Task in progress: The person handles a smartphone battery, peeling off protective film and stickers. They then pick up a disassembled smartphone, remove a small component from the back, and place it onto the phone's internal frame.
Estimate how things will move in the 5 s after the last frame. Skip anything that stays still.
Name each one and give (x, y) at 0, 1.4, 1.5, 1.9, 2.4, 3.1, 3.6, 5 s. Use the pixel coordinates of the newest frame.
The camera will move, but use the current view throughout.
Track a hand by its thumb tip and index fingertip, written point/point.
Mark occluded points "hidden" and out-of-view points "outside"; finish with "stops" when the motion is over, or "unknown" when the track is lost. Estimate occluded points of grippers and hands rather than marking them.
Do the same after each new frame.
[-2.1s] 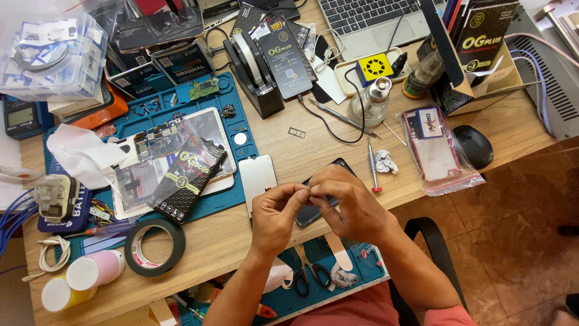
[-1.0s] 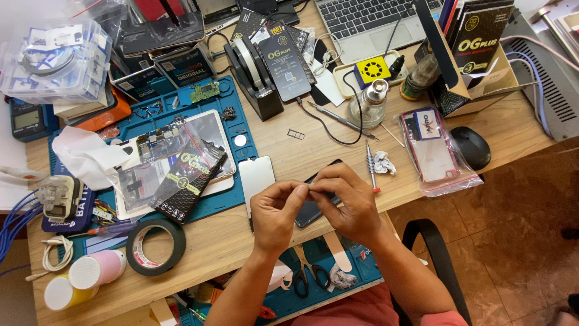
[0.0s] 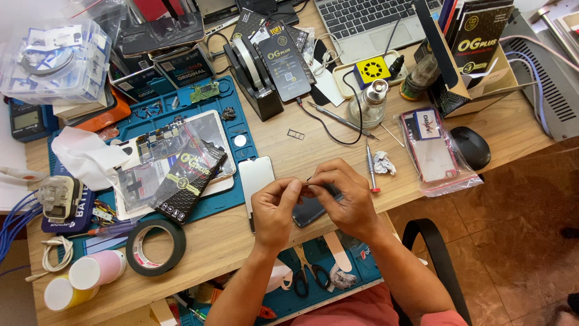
dark smartphone back housing: (318, 196) (318, 196) (318, 196) (318, 196) (325, 195) (333, 211) (335, 215) (327, 223)
short tiny black button piece: (308, 180) hidden hidden hidden (312, 154) stops
left hand: (298, 180)/(307, 182) (303, 182)/(303, 180) (303, 186)/(301, 181) (304, 183)/(303, 178) (304, 181)/(304, 186) (310, 197)/(314, 200) (316, 202)/(321, 206) (326, 204)/(328, 211)
right hand: (311, 182)/(309, 182) (318, 153)/(319, 152) (314, 154)/(317, 153) (313, 153)/(318, 152) (335, 171)/(333, 158) (356, 221)/(351, 187) (358, 228)/(356, 193) (346, 236)/(350, 203)

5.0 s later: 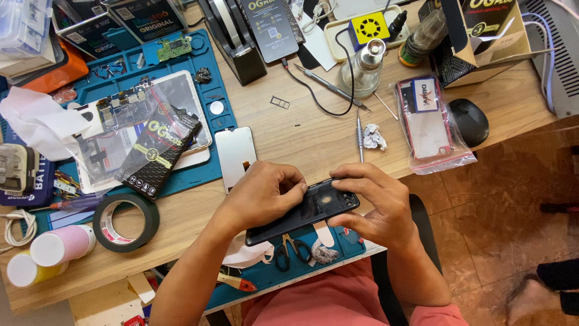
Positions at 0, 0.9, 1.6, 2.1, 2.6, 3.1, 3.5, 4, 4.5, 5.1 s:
dark smartphone back housing: (303, 210) (302, 208) (298, 203) (292, 203) (292, 203) (291, 203) (297, 194) stops
thin black button strip: hidden hidden hidden hidden hidden hidden hidden (304, 178) (294, 184) (287, 192)
left hand: (307, 184)/(309, 191) (294, 185)/(302, 184) (291, 173)/(299, 170) (285, 173)/(293, 169) (286, 175)/(295, 169) (286, 174)/(295, 167) (289, 171)/(300, 165) (296, 184)/(300, 167) (293, 186)/(295, 183) (284, 194)/(285, 189)
right hand: (326, 222)/(332, 185) (327, 222)/(331, 183) (307, 176)/(303, 168) (299, 180)/(293, 172) (294, 172)/(298, 171) (295, 173)/(301, 174) (305, 174)/(310, 174) (307, 179)/(313, 181) (294, 185)/(300, 186) (287, 197)/(285, 198)

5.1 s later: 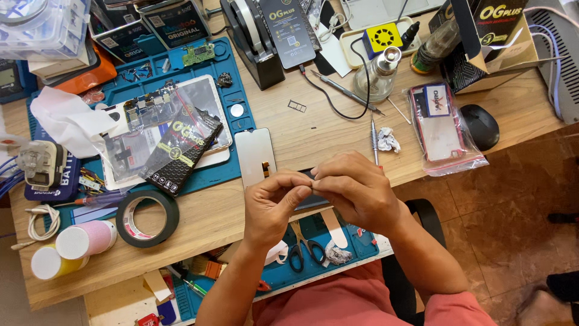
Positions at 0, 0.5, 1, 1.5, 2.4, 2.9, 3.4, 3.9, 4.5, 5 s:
dark smartphone back housing: (313, 195) (313, 195) (313, 195) (313, 195) (313, 195) (313, 195) (313, 195) (313, 195) (325, 185) (330, 183)
thin black button strip: (313, 184) (317, 186) (318, 188) (323, 191) (327, 192) (328, 189) (325, 188) (325, 187) (343, 174) (342, 170)
left hand: (309, 187)/(310, 182) (313, 190)/(315, 184) (314, 190)/(318, 187) (319, 192)/(323, 192) (322, 194)/(327, 193) (316, 188)/(320, 186) (316, 189)/(320, 185) (321, 189)/(322, 187) (314, 172)/(312, 167) (318, 165)/(319, 170)
right hand: (315, 188)/(314, 188) (318, 189)/(317, 187) (322, 194)/(328, 201) (322, 196)/(329, 199) (325, 199)/(331, 197) (331, 193)/(334, 189) (330, 192)/(330, 184) (329, 190)/(329, 186) (348, 171)/(349, 171) (348, 170)/(350, 171)

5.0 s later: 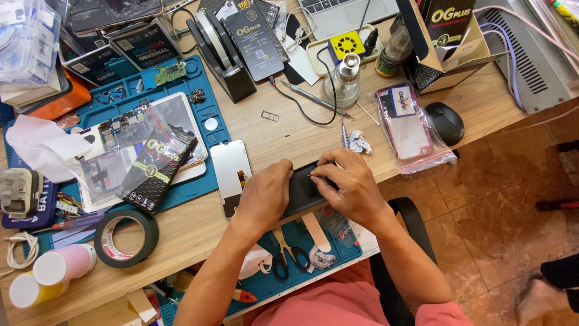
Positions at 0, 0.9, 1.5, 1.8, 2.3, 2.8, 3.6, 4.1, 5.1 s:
dark smartphone back housing: (301, 188) (298, 195) (292, 196) (278, 186) (263, 162) (263, 167) (264, 171) (263, 176) (265, 178)
thin black button strip: (309, 175) hidden hidden hidden hidden hidden hidden (261, 156) (263, 157)
left hand: (289, 172)/(291, 176) (286, 175)/(289, 177) (279, 175)/(283, 178) (262, 166)/(265, 169) (250, 143)/(253, 146) (250, 146)/(256, 150) (250, 151)/(256, 155) (252, 155)/(259, 158) (254, 156)/(261, 159)
right hand: (315, 174)/(317, 175) (306, 173)/(308, 173) (297, 171)/(301, 173) (283, 162)/(285, 162) (270, 142)/(269, 141) (268, 144)/(271, 145) (265, 150)/(268, 145) (268, 154)/(263, 154) (270, 157)/(272, 157)

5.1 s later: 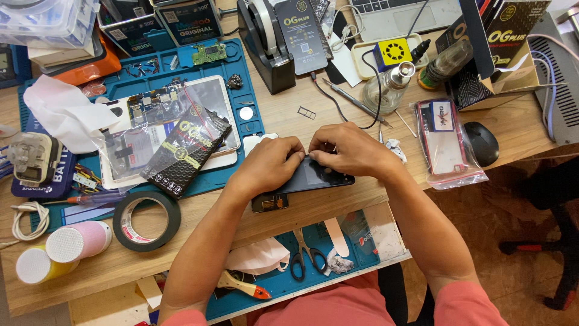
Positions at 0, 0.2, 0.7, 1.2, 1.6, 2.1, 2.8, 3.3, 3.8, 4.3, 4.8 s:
dark smartphone back housing: (305, 176) (305, 177) (307, 180) (308, 181) (309, 184) (306, 184) (306, 187) (310, 183) (312, 182) (320, 183) (339, 177)
left hand: (299, 152)/(304, 156) (301, 153)/(307, 156) (308, 155)/(308, 159) (308, 158)/(309, 162) (310, 160)/(311, 164) (311, 162)/(310, 164) (309, 162)/(309, 165) (305, 157)/(313, 160) (308, 159)/(314, 160) (317, 162)/(319, 163) (308, 146)/(311, 141)
right hand: (314, 155)/(316, 155) (316, 155)/(318, 158) (318, 157)/(321, 161) (318, 157)/(322, 162) (321, 158)/(325, 164) (320, 157)/(324, 163) (319, 160)/(324, 164) (322, 158)/(324, 162) (325, 151)/(321, 152) (342, 202)/(337, 150) (359, 194)/(360, 143)

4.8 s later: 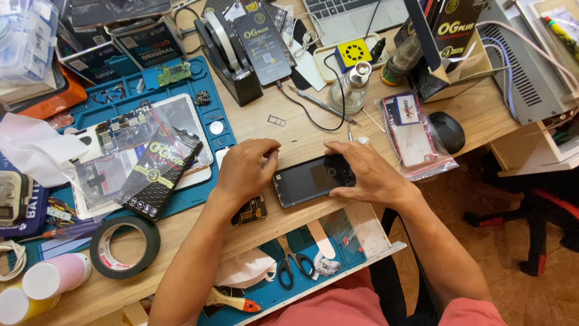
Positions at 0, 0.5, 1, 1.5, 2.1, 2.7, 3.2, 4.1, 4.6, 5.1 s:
small bottle with black neck: (375, 53) (375, 53) hidden hidden (372, 27) (263, 136) (255, 137) (268, 139) stops
black pointed bottle cap: (381, 43) (381, 43) hidden hidden hidden (272, 126) (265, 127) (296, 117) (297, 124) (297, 124)
left hand: (276, 153)/(279, 148) (293, 144)/(293, 140) (279, 147)/(277, 141) (274, 146)/(272, 138) (274, 143)/(272, 133) (273, 138)/(266, 132) (272, 137)/(265, 128) (281, 144)/(275, 129) (279, 146)/(273, 135) (277, 146)/(270, 133)
right hand: (332, 194)/(325, 145) (348, 156)/(356, 162) (389, 70)/(383, 30) (390, 56)/(373, 41) (383, 31)/(377, 27) (263, 127)/(266, 110) (262, 138)/(243, 124) (294, 123)/(283, 116) (300, 133)/(290, 115) (300, 131)/(291, 114)

